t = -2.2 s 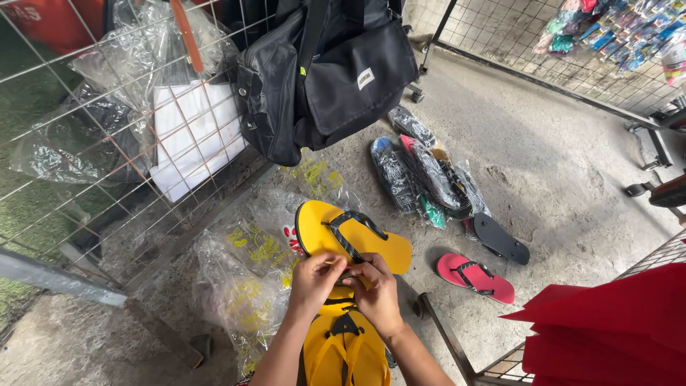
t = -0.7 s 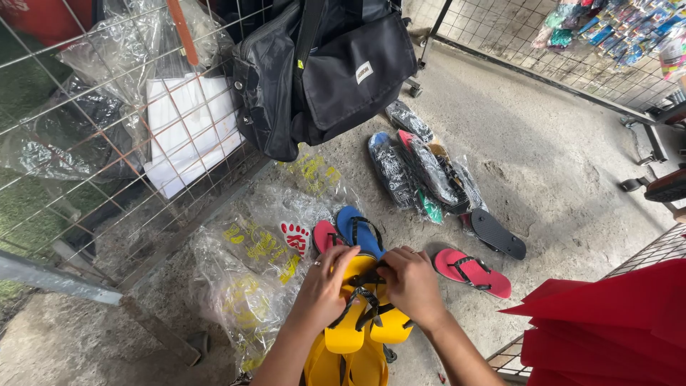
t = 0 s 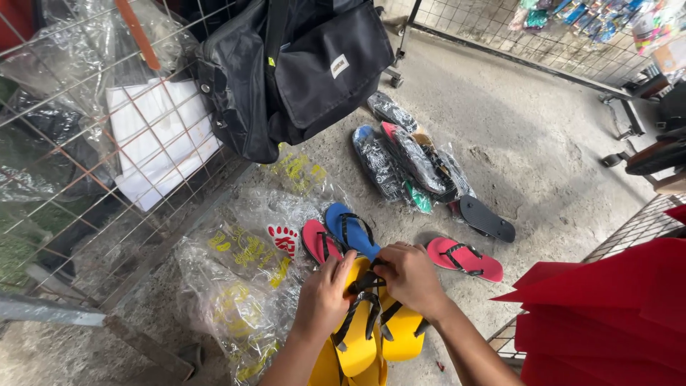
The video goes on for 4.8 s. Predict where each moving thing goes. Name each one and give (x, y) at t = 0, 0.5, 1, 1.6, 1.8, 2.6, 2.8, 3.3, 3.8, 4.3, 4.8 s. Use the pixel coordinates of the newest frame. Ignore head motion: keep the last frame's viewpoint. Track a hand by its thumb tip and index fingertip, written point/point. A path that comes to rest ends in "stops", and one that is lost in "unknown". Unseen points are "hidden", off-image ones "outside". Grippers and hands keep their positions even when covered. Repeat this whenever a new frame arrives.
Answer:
yellow flip-flop with black straps: (356, 322) (353, 335) (358, 364) outside (340, 363) (316, 321) (306, 326) (296, 384) stops
yellow flip-flop with black straps: (403, 322) (402, 317) outside outside (367, 355) stops
pink flip-flop with black straps: (465, 259) (465, 259) (465, 259) (465, 259) (465, 259) (429, 263) (376, 236) (348, 249) (327, 254) (339, 272) (323, 303)
pink flip-flop with black straps: (320, 242) (320, 242) (320, 242) (320, 242) (320, 242) (320, 242) (320, 242) (320, 242) (237, 273) (250, 345) (257, 380)
small black plastic hanger: (368, 280) (374, 275) (381, 353) (353, 327) (346, 321) (346, 321) (346, 321) (346, 321) (346, 321) hidden hidden
left hand: (341, 288)/(352, 248) (350, 292)/(361, 252) (311, 288)/(327, 264) (387, 349)/(377, 337) (358, 302)/(339, 280) (330, 357)/(318, 344) (359, 375)/(347, 365) (293, 295)/(289, 291) (311, 256)/(276, 237) (292, 260)/(295, 263) (292, 261)/(284, 257)
right hand: (382, 270)/(377, 266) (383, 266)/(385, 266) (388, 347)/(386, 345) (399, 375)/(397, 366) (383, 317)/(383, 294) (422, 251)/(425, 242) (370, 236)/(366, 227) (321, 252)/(332, 247) (319, 291)/(324, 285) (355, 269)/(361, 252) (338, 279)/(338, 261)

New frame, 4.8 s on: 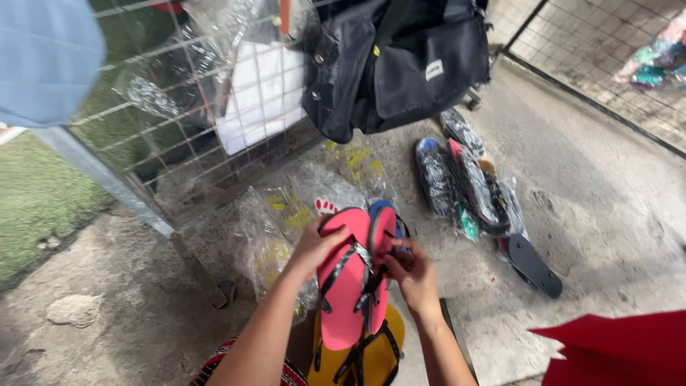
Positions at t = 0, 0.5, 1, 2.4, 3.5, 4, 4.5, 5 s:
pink flip-flop with black straps: (379, 266) (400, 242) (415, 283) hidden hidden hidden hidden outside
pink flip-flop with black straps: (344, 279) (366, 274) (390, 326) hidden hidden hidden hidden outside
left hand: (354, 230)/(347, 226) (368, 241)/(364, 232) (409, 288)/(395, 276) unknown
right hand: (389, 258)/(392, 244) (378, 266)/(389, 246) (395, 318)/(402, 306) unknown

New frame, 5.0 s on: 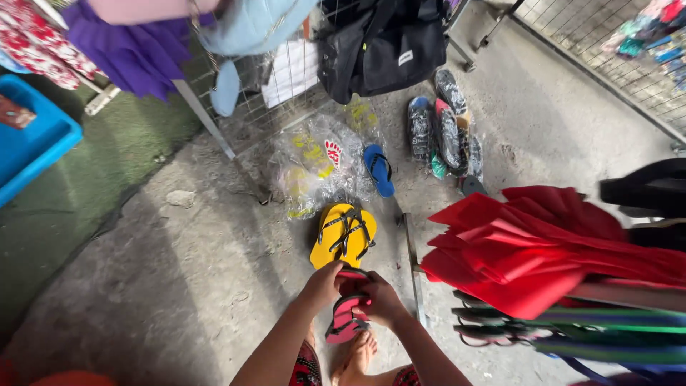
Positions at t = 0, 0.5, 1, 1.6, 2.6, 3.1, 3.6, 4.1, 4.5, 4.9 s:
pink flip-flop with black straps: (346, 318) (333, 266) (326, 272) (329, 256) (333, 248) (335, 247) (335, 246) (335, 251) stops
small black plastic hanger: hidden hidden (375, 250) (370, 225) (342, 240) (356, 229) stops
left hand: (337, 282)/(346, 267) (331, 243)/(334, 231) (342, 231)/(339, 224) (327, 242)/(324, 230) (335, 231)/(345, 213) (334, 233)/(345, 216) (335, 238)/(348, 214) (341, 237)/(352, 218) (342, 239)/(350, 221) (339, 236)/(347, 215)
right hand: (359, 310)/(355, 298) (388, 239)/(385, 242) (374, 252)/(376, 250) (378, 235)/(378, 232) (341, 242)/(343, 237) (358, 232)/(358, 235) (358, 230)/(356, 231) (361, 229)/(360, 230) (360, 227)/(359, 228) (359, 224)/(357, 225)

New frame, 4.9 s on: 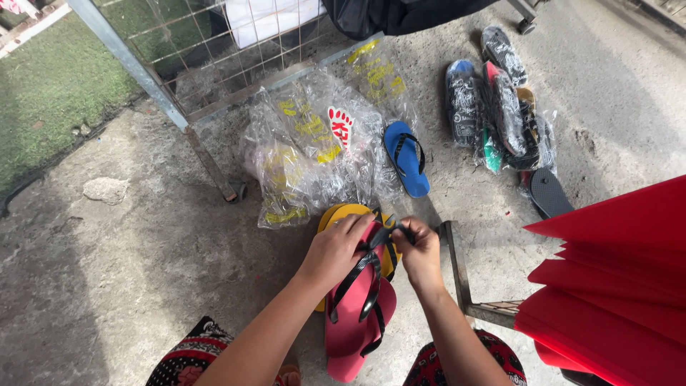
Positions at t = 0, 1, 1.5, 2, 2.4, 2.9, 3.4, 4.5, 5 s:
pink flip-flop with black straps: (364, 339) (360, 352) (371, 259) (379, 247) (389, 240) (394, 242) (389, 232) (368, 295) (374, 271)
pink flip-flop with black straps: (353, 292) (332, 279) (321, 290) hidden hidden hidden hidden (325, 296) (326, 252)
small black plastic hanger: (382, 235) (360, 235) (359, 254) (372, 241) (376, 242) (378, 238) (372, 242) (348, 252) hidden
left hand: (358, 252)/(373, 217) (351, 234)/(349, 233) (356, 246)/(347, 249) (366, 233)/(358, 238) (373, 231)/(367, 237) (377, 232)/(369, 237) (371, 228)/(365, 237) (352, 207)/(345, 175) (387, 244)/(373, 199)
right hand: (393, 233)/(391, 235) (358, 313)/(371, 299) (365, 264)/(377, 253) (375, 249)/(393, 241) (384, 241)/(389, 242) (389, 237)/(412, 218) (386, 246)/(403, 213) (376, 278)/(384, 249) (408, 233)/(413, 225)

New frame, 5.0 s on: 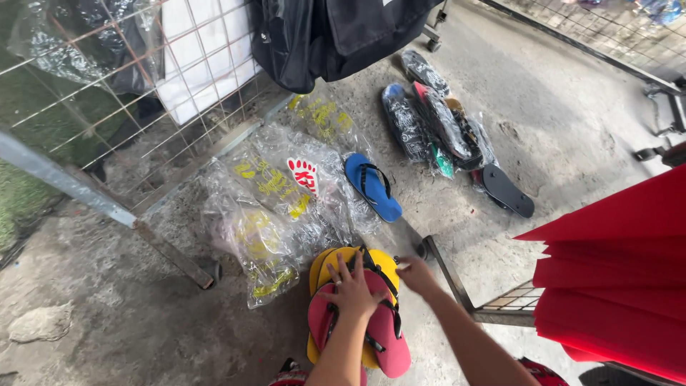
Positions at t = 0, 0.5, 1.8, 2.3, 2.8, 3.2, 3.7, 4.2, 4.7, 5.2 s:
pink flip-flop with black straps: (382, 327) (385, 322) (383, 297) stops
pink flip-flop with black straps: (326, 320) (325, 318) (338, 300) stops
blue flip-flop with black straps: (372, 187) (372, 187) (372, 187) (372, 187) (379, 146) (324, 203) (289, 211) (284, 213) (339, 207) (342, 235)
blue flip-flop with black sole: (507, 191) (507, 191) (458, 142) (368, 194) (386, 176) (365, 217) (345, 225) (347, 225) (392, 246) (387, 287)
small black plastic hanger: hidden hidden hidden hidden hidden hidden hidden hidden (384, 195) (396, 242)
left hand: (384, 292)/(357, 250) (385, 296)/(361, 260) (379, 296)/(360, 272) (380, 290)/(359, 266) unknown
right hand: (398, 271)/(400, 260) (419, 240)/(425, 227) (480, 147)/(483, 129) (377, 183)/(385, 171) (392, 183)/(395, 161) (382, 216)/(374, 201) (397, 244)/(399, 238) (401, 255)/(399, 249) (399, 204)/(401, 208) (405, 243)/(408, 242)

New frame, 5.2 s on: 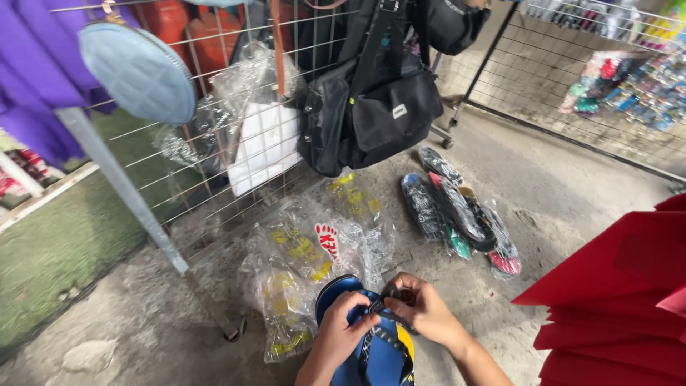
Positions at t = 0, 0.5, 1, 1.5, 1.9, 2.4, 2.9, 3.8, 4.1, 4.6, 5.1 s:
blue flip-flop with black straps: (337, 298) (367, 321) (374, 314) (388, 324) (395, 327) (406, 319) (378, 312) (361, 319) (323, 331) (368, 348) outside
blue flip-flop with black sole: (370, 345) (389, 364) (402, 345) (415, 358) (421, 371) (425, 379) (407, 361) (384, 349) (407, 315) (395, 318) (399, 328)
small black plastic hanger: (381, 303) (426, 284) (406, 307) (409, 309) (416, 315) (419, 302) (394, 299) (367, 306) (365, 314) (372, 326) (375, 327)
left hand: (379, 318)/(369, 309) (396, 352)/(378, 293) (411, 351)/(402, 331) (428, 363)/(423, 348) (436, 371)/(427, 365) (441, 377)/(436, 363) (419, 350)/(407, 337) (367, 318)/(358, 310) (348, 322)/(356, 306) (357, 331)/(361, 326) (365, 329)/(366, 330)
right hand: (387, 304)/(390, 303) (418, 293)/(419, 299) (414, 305)/(418, 307) (412, 308)/(414, 308) (420, 308)/(422, 311) (432, 293)/(434, 296) (403, 300)/(402, 299) (387, 329)/(386, 303) (410, 297)/(410, 285) (396, 313)/(395, 298) (397, 317)/(392, 302)

